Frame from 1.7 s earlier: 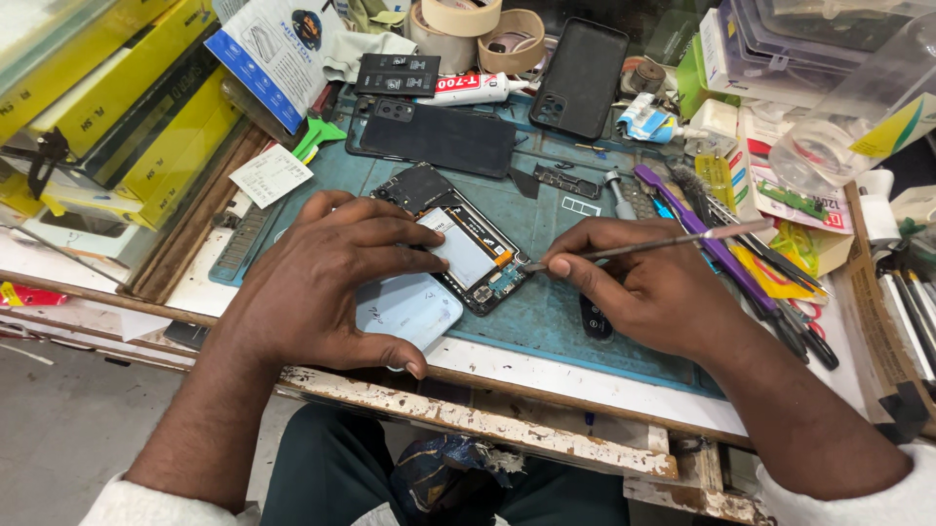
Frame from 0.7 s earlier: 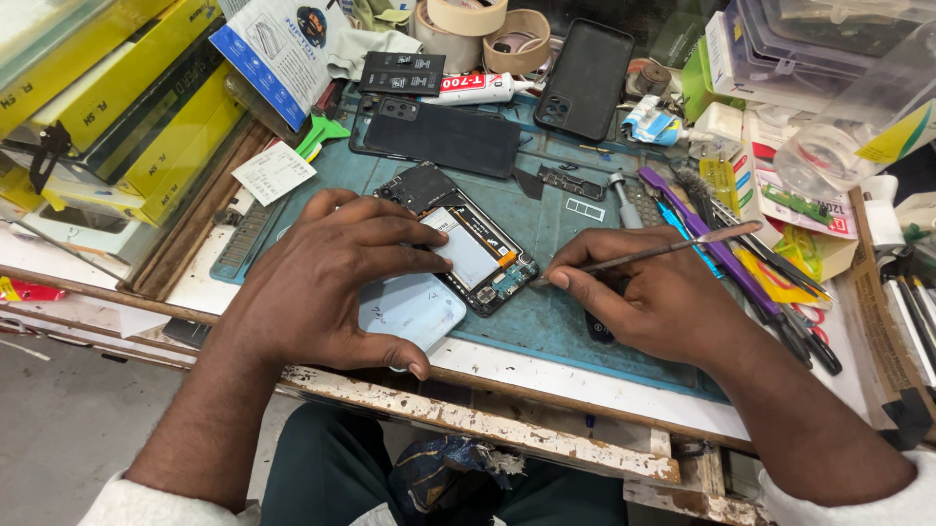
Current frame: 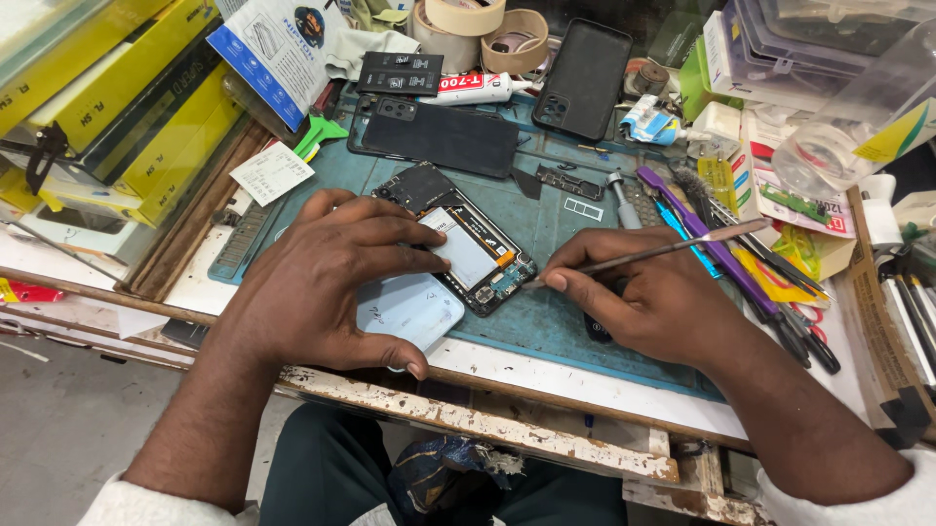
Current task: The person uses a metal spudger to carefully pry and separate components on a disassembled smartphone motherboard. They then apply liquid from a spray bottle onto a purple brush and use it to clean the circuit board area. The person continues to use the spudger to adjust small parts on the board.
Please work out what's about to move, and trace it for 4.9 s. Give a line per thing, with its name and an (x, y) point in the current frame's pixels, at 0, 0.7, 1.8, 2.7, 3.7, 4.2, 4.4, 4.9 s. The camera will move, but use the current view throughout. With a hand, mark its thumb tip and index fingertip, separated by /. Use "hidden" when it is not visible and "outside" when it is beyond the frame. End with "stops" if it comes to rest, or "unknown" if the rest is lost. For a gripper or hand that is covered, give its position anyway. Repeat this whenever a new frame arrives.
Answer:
metal spudger: (646, 254) (641, 254) (684, 172) (633, 230) (639, 290) (642, 263) stops
right hand: (554, 282)/(550, 283) (550, 283)/(548, 281) (644, 205)/(682, 257) (608, 229)/(591, 259) (549, 301)/(545, 282) stops

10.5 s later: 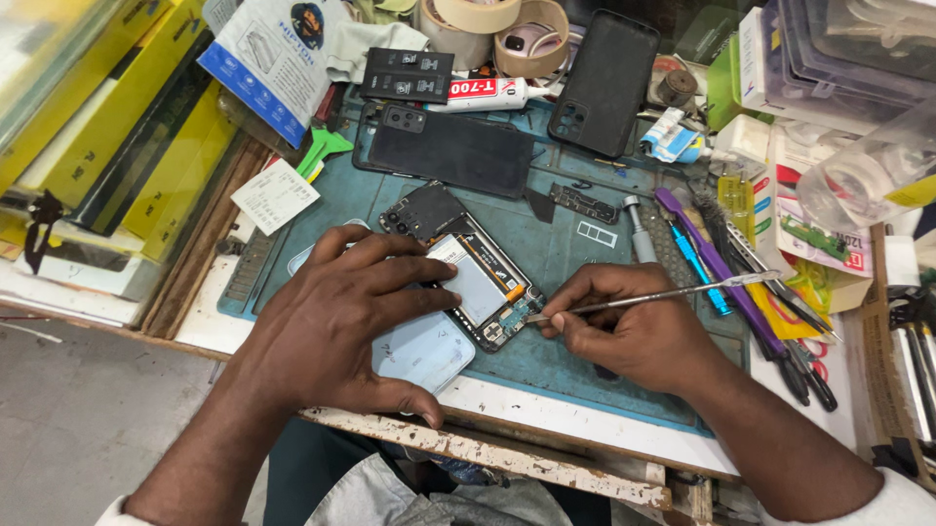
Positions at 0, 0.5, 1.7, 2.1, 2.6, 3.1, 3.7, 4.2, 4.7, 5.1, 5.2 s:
metal spudger: (651, 297) (652, 299) (669, 309) (663, 319) (665, 310) (657, 317) (669, 323) (833, 237) (720, 313) (680, 332) (680, 332)
purple toothbrush: (720, 269) (720, 269) (720, 269) (720, 269) (720, 269) (720, 269) (720, 269) (720, 269) (720, 269) (724, 250) (681, 277)
right hand: (560, 327)/(554, 319) (559, 330)/(552, 319) (564, 330)/(556, 322) (560, 326)/(554, 320) (559, 324)/(554, 318) (560, 330)/(551, 324) (558, 330)/(549, 324) (708, 247)/(738, 302) (686, 269)/(723, 283) (699, 262)/(703, 213) (674, 286)/(667, 228)

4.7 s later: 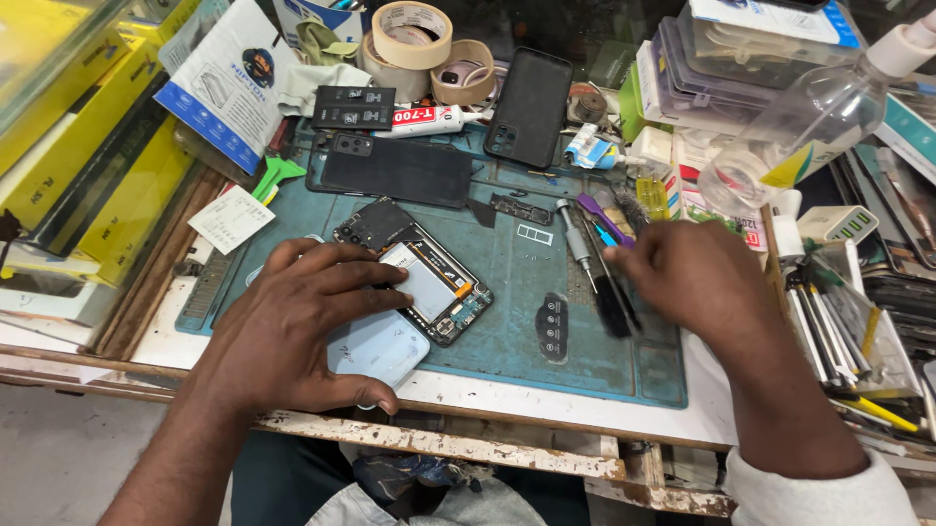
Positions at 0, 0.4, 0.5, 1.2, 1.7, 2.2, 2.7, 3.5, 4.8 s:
metal spudger: (607, 269) (556, 269) stops
purple toothbrush: (626, 238) (613, 228) (575, 251) (523, 341) (527, 344) (538, 350) (539, 348) (560, 316) (614, 310)
clear spray bottle: (809, 131) (809, 131) (809, 131) (809, 131) (809, 131) (809, 131) (809, 131) (809, 131) (629, 82)
left hand: (398, 417)/(399, 301) (392, 420)/(393, 302) (391, 421)/(392, 303) (386, 422)/(389, 302) (390, 421)/(391, 303) (392, 420)/(392, 302) (392, 414)/(391, 301) (409, 391)/(408, 271) (622, 8)/outside
right hand: (607, 259)/(641, 270) (612, 248)/(610, 206) (591, 269)/(579, 219) (533, 365)/(491, 327) (532, 366)/(491, 329) (533, 365)/(490, 327) (535, 362)/(491, 325) (538, 330)/(506, 281) (557, 305)/(533, 249)

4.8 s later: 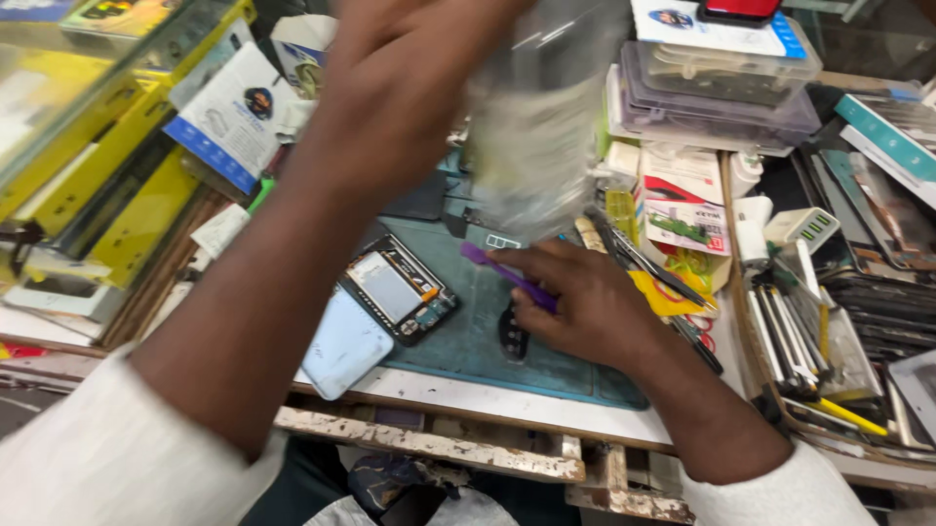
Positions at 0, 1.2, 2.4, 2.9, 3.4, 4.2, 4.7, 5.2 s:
purple toothbrush: (535, 292) (548, 300) (553, 290) (554, 294) (558, 296) (549, 309) (537, 382) (542, 370)
clear spray bottle: (544, 102) (450, 337) (450, 341) (448, 331) (448, 336) (419, 389) (446, 380) (456, 370)
left hand: (519, 44)/outside (478, 301)/(483, 212) (479, 287)/(496, 210) (474, 290)/(491, 212) (478, 291)/(491, 209) (420, 384)/(409, 336) (448, 375)/(443, 338) (461, 374)/(461, 328)
right hand: (518, 303)/(494, 252) (560, 287)/(525, 237) (563, 274)/(532, 226) (561, 276)/(533, 226) (565, 277)/(534, 227) (566, 303)/(529, 248) (555, 381)/(504, 325) (554, 372)/(512, 311)

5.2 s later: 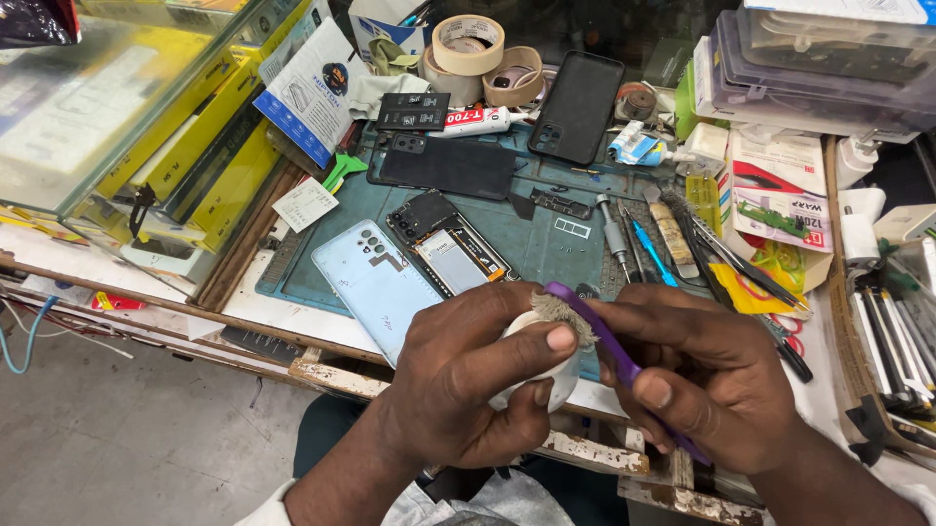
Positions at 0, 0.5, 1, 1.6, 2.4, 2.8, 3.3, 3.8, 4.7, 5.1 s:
purple toothbrush: (629, 373) (686, 353) hidden hidden (586, 313) (584, 318) (572, 319) (569, 323) (581, 303) (569, 319)
clear spray bottle: (535, 365) (610, 270) (918, 83) (893, 93) (813, 136) stops
left hand: (544, 372)/(560, 327) (644, 290)/(604, 119) outside outside (467, 416)/(453, 316) (474, 413)/(460, 323) (475, 405)/(457, 321) stops
right hand: (644, 377)/(596, 308) (640, 274)/(624, 243) (615, 269)/(614, 251) (619, 271)/(623, 256) (579, 327)/(539, 298) (573, 336)/(534, 305) (565, 334)/(527, 302) (563, 333)/(527, 304) (569, 320)/(538, 292) (563, 324)/(534, 300)

